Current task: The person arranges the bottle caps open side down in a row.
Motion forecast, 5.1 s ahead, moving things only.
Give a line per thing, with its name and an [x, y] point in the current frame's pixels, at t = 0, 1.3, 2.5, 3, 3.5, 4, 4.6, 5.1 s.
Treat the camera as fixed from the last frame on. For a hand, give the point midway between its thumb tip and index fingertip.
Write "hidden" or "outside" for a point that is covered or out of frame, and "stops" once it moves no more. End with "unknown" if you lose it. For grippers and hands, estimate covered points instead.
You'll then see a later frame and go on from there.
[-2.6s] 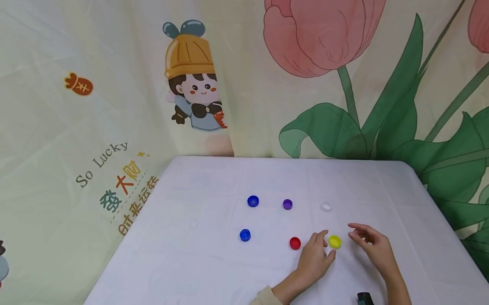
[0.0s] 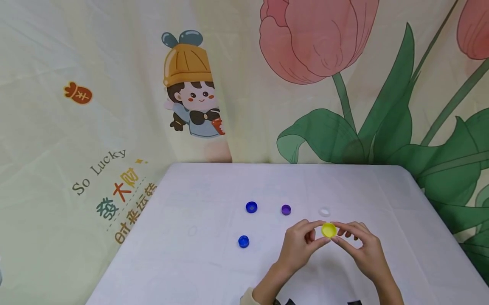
yellow bottle cap: [329, 230] [323, 233] [327, 234] [327, 232] [330, 232] [334, 239] [332, 247] [332, 248]
left hand: [313, 228] [307, 229] [310, 230] [310, 229] [313, 231] [318, 237] [316, 245] [315, 244]
right hand: [318, 228] [314, 231] [315, 233] [316, 231] [319, 231] [323, 237] [322, 247] [322, 248]

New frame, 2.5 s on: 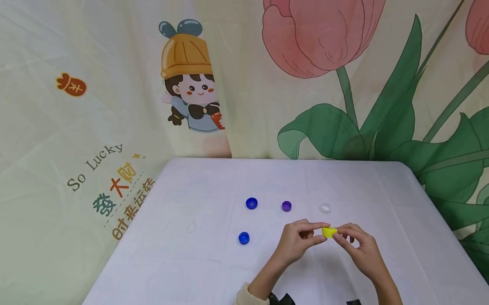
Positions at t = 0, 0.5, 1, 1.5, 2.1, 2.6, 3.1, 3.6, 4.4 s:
yellow bottle cap: [329, 232] [330, 230] [332, 230] [336, 236] [333, 245] stops
left hand: [312, 228] [312, 227] [315, 229] [319, 234] [317, 242] [316, 242] [291, 225] [277, 236] [279, 242]
right hand: [317, 230] [318, 229] [321, 229] [324, 235] [322, 244] [322, 245] [317, 235] [289, 238] [284, 244]

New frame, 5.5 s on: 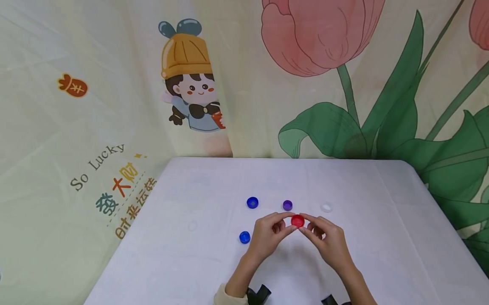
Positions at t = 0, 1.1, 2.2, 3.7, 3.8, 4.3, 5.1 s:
red bottle cap: [297, 220] [296, 223] [299, 224] [299, 227] [298, 226] [294, 228] [291, 239]
left hand: [283, 220] [279, 221] [283, 223] [283, 226] [282, 226] [278, 228] [276, 237]
right hand: [286, 221] [285, 223] [289, 224] [288, 226] [287, 226] [282, 228] [280, 238]

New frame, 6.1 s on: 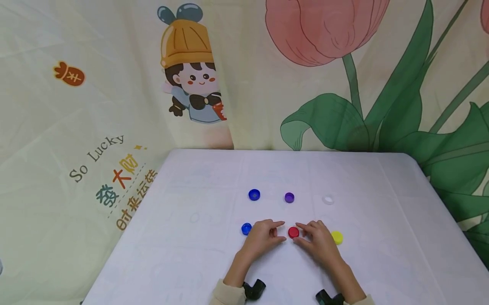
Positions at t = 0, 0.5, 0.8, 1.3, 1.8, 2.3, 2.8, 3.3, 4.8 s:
small blue bottle cap: [246, 229] [246, 229] [246, 229] [246, 228] [248, 228] [268, 218] [287, 218] [287, 220] [288, 223]
left hand: [272, 228] [231, 214] [228, 220] [232, 228] [234, 227] [254, 218] [272, 218] stops
right hand: [281, 229] [254, 223] [240, 221] [236, 227] [237, 227] [257, 217] [276, 218] [276, 220] [277, 222]

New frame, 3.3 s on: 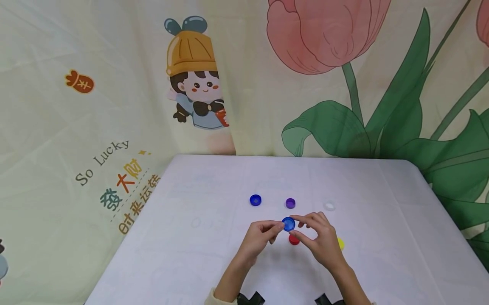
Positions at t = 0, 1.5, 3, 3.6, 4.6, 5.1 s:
small blue bottle cap: [288, 224] [288, 227] [268, 221] [257, 233] stops
left hand: [272, 223] [273, 225] [254, 220] [242, 231] [233, 216] [239, 198]
right hand: [277, 224] [278, 226] [257, 220] [246, 232] [249, 213] [245, 198]

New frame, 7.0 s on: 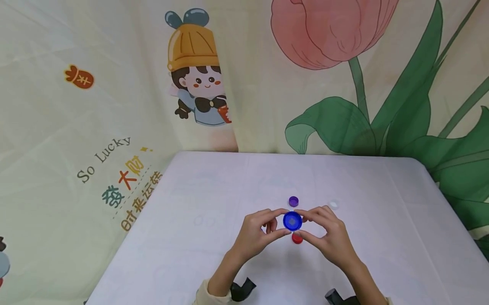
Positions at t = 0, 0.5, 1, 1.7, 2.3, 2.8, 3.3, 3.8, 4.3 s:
large dark blue bottle cap: [293, 221] [293, 220] [291, 223] [290, 220] [287, 224] [290, 225] [290, 224] [275, 197] [263, 191]
left hand: [276, 221] [274, 216] [273, 221] [273, 219] [270, 224] [273, 225] [272, 223] [259, 197] [248, 192]
right hand: [282, 221] [284, 220] [281, 221] [280, 219] [276, 228] [279, 224] [279, 222] [265, 197] [253, 192]

